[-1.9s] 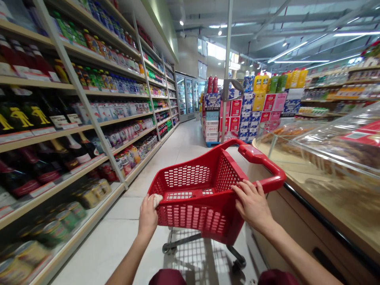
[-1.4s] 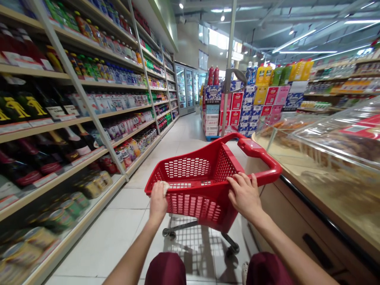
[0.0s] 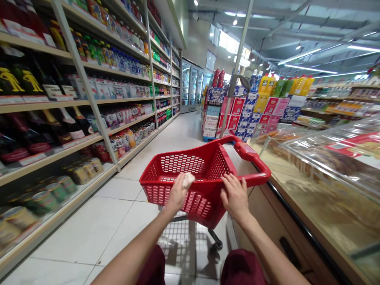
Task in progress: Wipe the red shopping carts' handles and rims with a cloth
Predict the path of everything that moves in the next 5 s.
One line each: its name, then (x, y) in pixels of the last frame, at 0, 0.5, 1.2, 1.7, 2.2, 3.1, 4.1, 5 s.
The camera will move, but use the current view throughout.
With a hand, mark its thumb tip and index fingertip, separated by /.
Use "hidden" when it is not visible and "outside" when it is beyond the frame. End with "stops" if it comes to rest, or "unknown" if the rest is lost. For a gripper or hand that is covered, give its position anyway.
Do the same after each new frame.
red shopping cart: (191, 184) (191, 179) (192, 177) (193, 174) (190, 173) (192, 178) (195, 181) (195, 174)
small white cloth: (188, 180) (268, 175) (230, 190) (256, 164) (242, 164) (209, 195) (171, 199) (175, 169)
left hand: (181, 188)/(184, 174) (192, 189)/(192, 175) (223, 200)/(226, 201) (183, 182)/(186, 170) (176, 182)/(182, 171) (171, 188)/(179, 178) (162, 201)/(168, 187) (160, 184)/(166, 171)
right hand: (222, 190)/(219, 178) (264, 182)/(265, 171) (230, 201)/(227, 191) (254, 173)/(252, 164) (241, 173)/(237, 164) (210, 197)/(202, 190) (176, 207)/(174, 197) (175, 180)/(169, 175)

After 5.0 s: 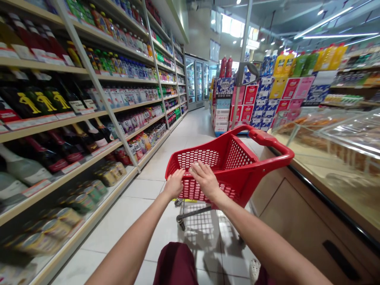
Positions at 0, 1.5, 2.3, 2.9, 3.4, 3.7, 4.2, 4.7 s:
red shopping cart: (215, 173) (205, 166) (206, 171) (205, 172) (206, 172) (205, 172) (203, 174) (204, 175)
small white cloth: (195, 169) (234, 164) (259, 156) (268, 155) (245, 178) (237, 176) (218, 190) (174, 193)
left hand: (181, 184)/(185, 171) (204, 180)/(208, 166) (202, 184)/(206, 171) (203, 185)/(207, 172) (203, 187)/(207, 173) (203, 190)/(207, 173) (188, 194)/(195, 179) (157, 197)/(165, 180)
right hand: (196, 179)/(189, 175) (237, 176)/(229, 170) (263, 170)/(255, 160) (268, 165)/(259, 158) (247, 182)/(238, 178) (241, 185)/(231, 179) (215, 197)/(209, 191) (175, 207)/(169, 202)

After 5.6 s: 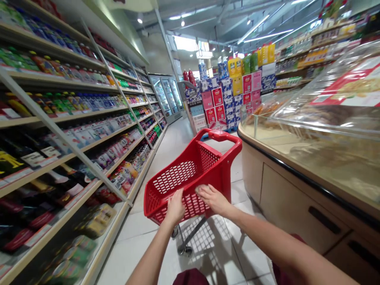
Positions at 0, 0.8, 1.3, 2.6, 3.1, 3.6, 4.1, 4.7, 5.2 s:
red shopping cart: (193, 180) (191, 186) (190, 185) (201, 183) (204, 185) (202, 185) (202, 186) (204, 185) (204, 183)
small white cloth: (201, 191) (219, 178) (231, 142) (240, 145) (248, 146) (226, 171) (231, 160) (216, 178) (226, 163)
left hand: (179, 205)/(184, 188) (190, 204)/(190, 186) (191, 206)/(192, 186) (208, 209)/(207, 187) (211, 207)/(210, 187) (214, 206)/(211, 186) (209, 208)/(205, 188) (207, 210)/(203, 189) (205, 211)/(201, 191)
right hand: (203, 199)/(196, 195) (223, 182)/(213, 179) (230, 151)/(225, 147) (244, 153)/(236, 149) (249, 156)/(239, 151) (236, 174)/(226, 171) (238, 171)/(228, 165) (224, 180)/(215, 177) (229, 175)/(219, 169)

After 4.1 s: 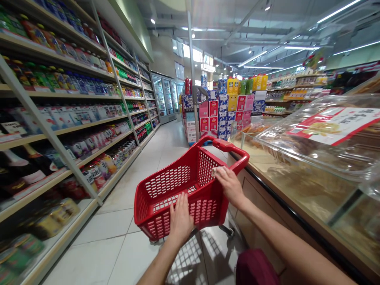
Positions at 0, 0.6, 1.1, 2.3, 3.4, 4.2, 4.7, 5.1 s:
red shopping cart: (184, 193) (187, 192) (186, 190) (187, 190) (188, 189) (189, 184) (192, 181) (194, 180)
small white cloth: (216, 172) (199, 187) (211, 173) (206, 179) (192, 191) (193, 185) (195, 196) (206, 200)
left hand: (187, 217)/(187, 196) (184, 219)/(184, 197) (183, 220)/(182, 199) (174, 223)/(174, 201) (175, 223)/(175, 201) (163, 222)/(162, 206) (178, 231)/(179, 210) (183, 226)/(185, 205)
right hand: (220, 182)/(212, 176) (206, 190)/(198, 186) (212, 185)/(203, 179) (208, 188)/(200, 182) (194, 198)/(188, 192) (193, 194)/(187, 189) (198, 201)/(190, 195) (210, 208)/(200, 202)

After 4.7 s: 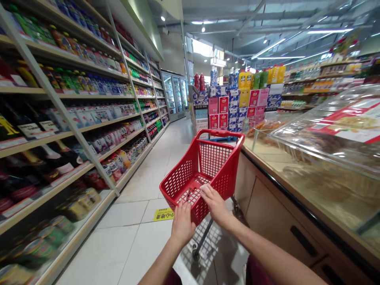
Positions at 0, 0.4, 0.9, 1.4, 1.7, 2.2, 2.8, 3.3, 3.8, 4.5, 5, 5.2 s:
small white cloth: (205, 190) (215, 194) (227, 196) (222, 194) (228, 188) (207, 200) (234, 186) (220, 196) (239, 184) (211, 213) (215, 203) (222, 211)
left hand: (188, 222)/(189, 202) (193, 217)/(195, 199) (202, 218)/(202, 197) (199, 215)/(202, 198) (195, 212)/(198, 194) (194, 213)/(201, 196) (192, 214)/(199, 197) (197, 218)/(201, 198) (195, 219)/(201, 198) (195, 221)/(201, 199) stops
right hand: (208, 195)/(200, 189) (220, 203)/(210, 197) (237, 208)/(224, 198) (223, 202)/(216, 192) (225, 199)/(219, 190) (216, 206)/(207, 198) (233, 196)/(226, 187) (229, 203)/(219, 195) (244, 205)/(236, 191) (214, 224)/(205, 215) (223, 219)/(213, 211) (227, 218)/(217, 209)

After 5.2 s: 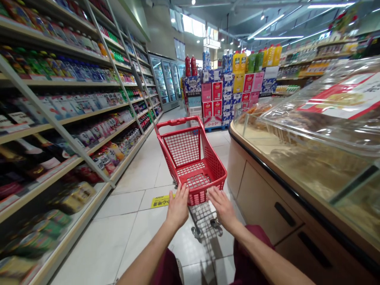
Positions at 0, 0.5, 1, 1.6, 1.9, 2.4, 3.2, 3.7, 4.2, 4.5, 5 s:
small white cloth: (211, 196) (214, 197) (225, 182) (211, 180) (219, 174) (207, 183) (204, 185) (210, 180) (209, 184) (215, 182) (211, 183)
left hand: (183, 207)/(188, 188) (188, 211)/(191, 190) (186, 212)/(191, 191) (185, 212)/(191, 191) (187, 212)/(192, 191) (188, 210)/(193, 191) (189, 211)/(194, 191) (192, 209)/(195, 190) stops
right hand: (215, 202)/(205, 195) (221, 202)/(211, 198) (231, 195)/(221, 186) (213, 188)/(205, 181) (219, 185)/(212, 177) (216, 191)/(206, 184) (206, 192)/(198, 184) (212, 191)/(204, 183) (217, 190)/(209, 183) (219, 189)/(211, 182) (215, 194)/(207, 186)

